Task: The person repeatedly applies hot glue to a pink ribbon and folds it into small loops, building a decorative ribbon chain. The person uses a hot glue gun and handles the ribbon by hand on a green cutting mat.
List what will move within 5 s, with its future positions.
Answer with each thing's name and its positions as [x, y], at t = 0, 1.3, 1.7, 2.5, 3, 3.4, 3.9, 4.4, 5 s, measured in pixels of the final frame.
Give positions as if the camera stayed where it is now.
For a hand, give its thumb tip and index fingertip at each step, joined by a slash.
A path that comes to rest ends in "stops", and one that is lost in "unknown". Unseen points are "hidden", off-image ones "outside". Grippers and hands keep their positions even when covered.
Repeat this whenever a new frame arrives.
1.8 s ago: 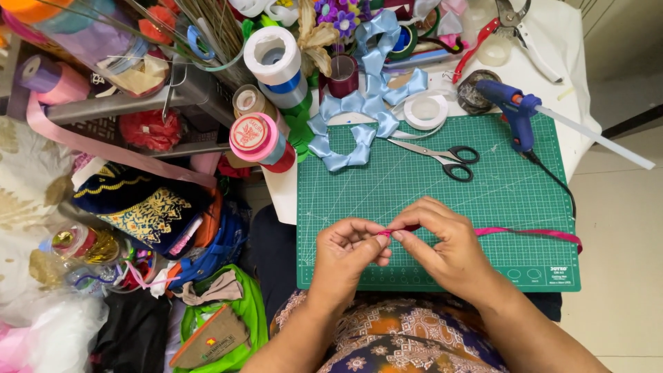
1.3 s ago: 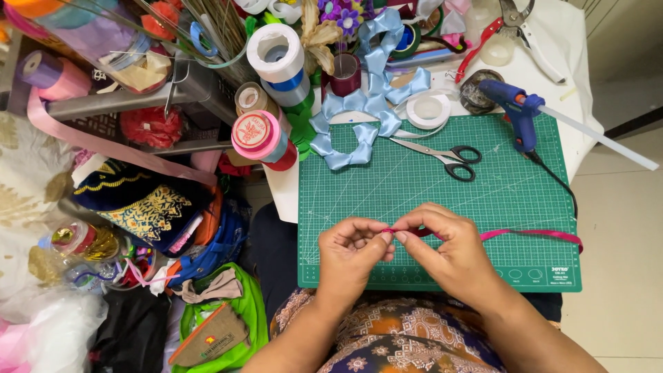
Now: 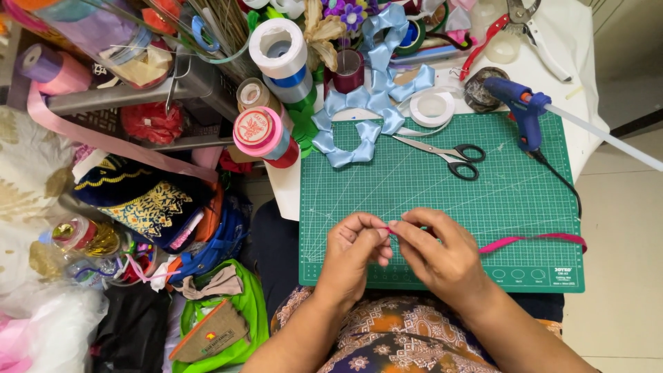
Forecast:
thin magenta pink ribbon: [495, 246] [497, 251] [499, 252] [501, 253] [496, 225] [503, 242] [494, 232] [498, 236] [437, 239]
left hand: [384, 231]/[385, 228] [396, 229]/[396, 217] [395, 232]/[399, 219] [391, 233]/[390, 228] [387, 233]/[388, 230] [393, 231]/[392, 227] [395, 227]/[393, 219] [400, 230]/[398, 217] [369, 223]/[371, 222]
right hand: [400, 235]/[397, 223] [405, 226]/[401, 221] [402, 227]/[401, 223] [404, 231]/[398, 232] [401, 240]/[400, 233] [405, 228]/[404, 222] [403, 225]/[401, 223] [409, 227]/[405, 227] [478, 254]/[463, 239]

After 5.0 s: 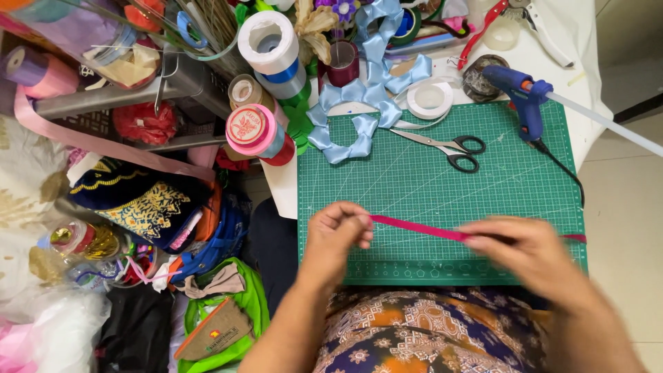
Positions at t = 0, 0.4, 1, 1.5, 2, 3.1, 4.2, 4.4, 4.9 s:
thin magenta pink ribbon: [435, 231] [462, 234] [443, 231] [432, 249] [402, 228] [404, 222] [407, 222] [404, 223] [444, 241]
blue hot glue gun: [525, 93] [525, 93] [529, 90] [533, 274] [463, 277] [458, 272] [461, 272] [469, 269] [548, 90]
left hand: [366, 218]/[368, 217] [303, 200]/[304, 199] [366, 226]/[364, 226] [370, 223]/[369, 224] [376, 228]/[374, 227] [377, 228]/[374, 228] [378, 229]/[376, 229] [375, 226]/[373, 225] [368, 220]/[367, 218]
right hand: [477, 245]/[462, 230] [613, 220]/[611, 206] [513, 106]/[525, 101] [526, 285]/[526, 243] [455, 282]/[457, 262] [452, 279]/[456, 268] [454, 280]/[457, 272] [460, 277]/[464, 264] [525, 101]/[535, 93]

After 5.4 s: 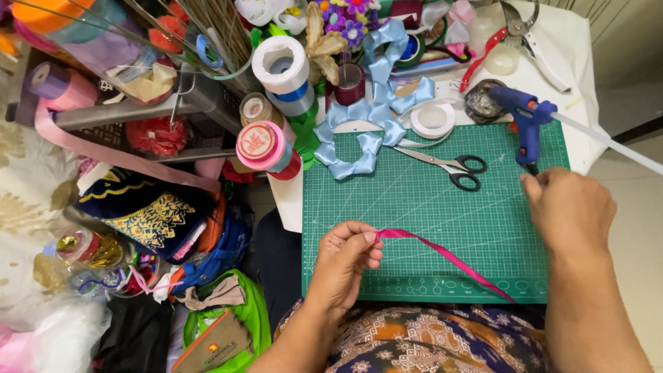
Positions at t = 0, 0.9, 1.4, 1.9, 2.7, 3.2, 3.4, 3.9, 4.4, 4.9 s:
thin magenta pink ribbon: [443, 252] [431, 250] [408, 242] [406, 244] [410, 251] [408, 243] [409, 243] [410, 244] [413, 249] [414, 251]
left hand: [375, 235]/[377, 234] [398, 241]/[397, 237] [405, 248]/[405, 236] [402, 248]/[403, 245] [407, 256]/[405, 250] [404, 249]/[403, 238] [405, 249]/[403, 241] [408, 250]/[405, 243] [413, 257]/[410, 248] [411, 256]/[410, 252]
right hand: [519, 175]/[534, 189] [406, 244]/[404, 243] [413, 241]/[414, 244] [411, 250]/[409, 244] [416, 254]/[411, 247] [413, 250]/[404, 242] [413, 250]/[412, 239] [414, 249]/[414, 248] [419, 253]/[418, 254] [415, 254]/[415, 254]

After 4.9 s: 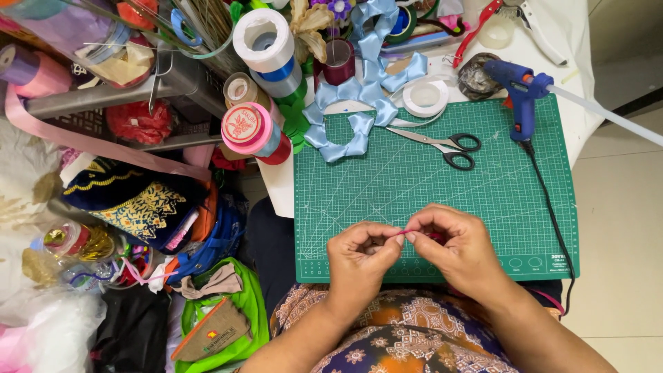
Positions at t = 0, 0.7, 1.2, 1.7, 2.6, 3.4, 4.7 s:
thin magenta pink ribbon: [406, 232] [404, 231] [404, 231] [402, 233] [425, 225] [445, 245] [426, 227]
blue hot glue gun: [520, 87] [520, 87] [520, 87] [520, 87] [520, 87] [548, 110] [457, 265]
left hand: [403, 237]/[402, 233] [403, 237]/[400, 230] [404, 240]/[402, 229] [400, 238]/[399, 233] [382, 237]/[383, 233] [363, 223]/[360, 219] [371, 230]/[369, 225]
right hand: [407, 235]/[407, 235] [407, 232]/[406, 233] [409, 233]/[407, 233] [405, 235]/[405, 235] [463, 224]/[452, 216] [523, 130]/[522, 124] [444, 272]/[443, 257]

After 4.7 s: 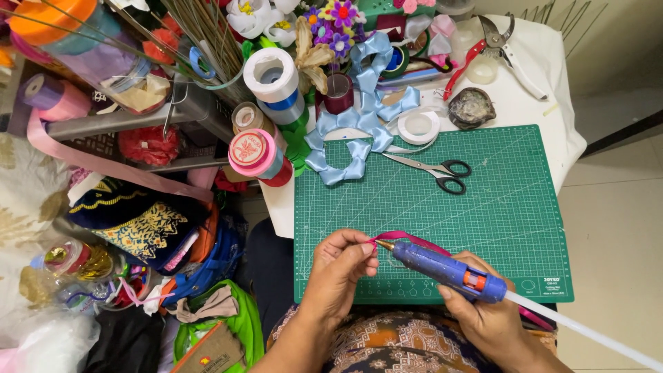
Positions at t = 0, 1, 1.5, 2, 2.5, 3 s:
thin magenta pink ribbon: [423, 242] [424, 244] [426, 242] [427, 243] [449, 247] [451, 251]
blue hot glue gun: [450, 271] [452, 272] [453, 271] [453, 270] [536, 143] [503, 115]
right hand: [441, 286]/[440, 272] [442, 285]/[442, 276] [443, 285]/[444, 277] [444, 287]/[446, 279] [518, 157]/[521, 155] [488, 137]/[507, 131]

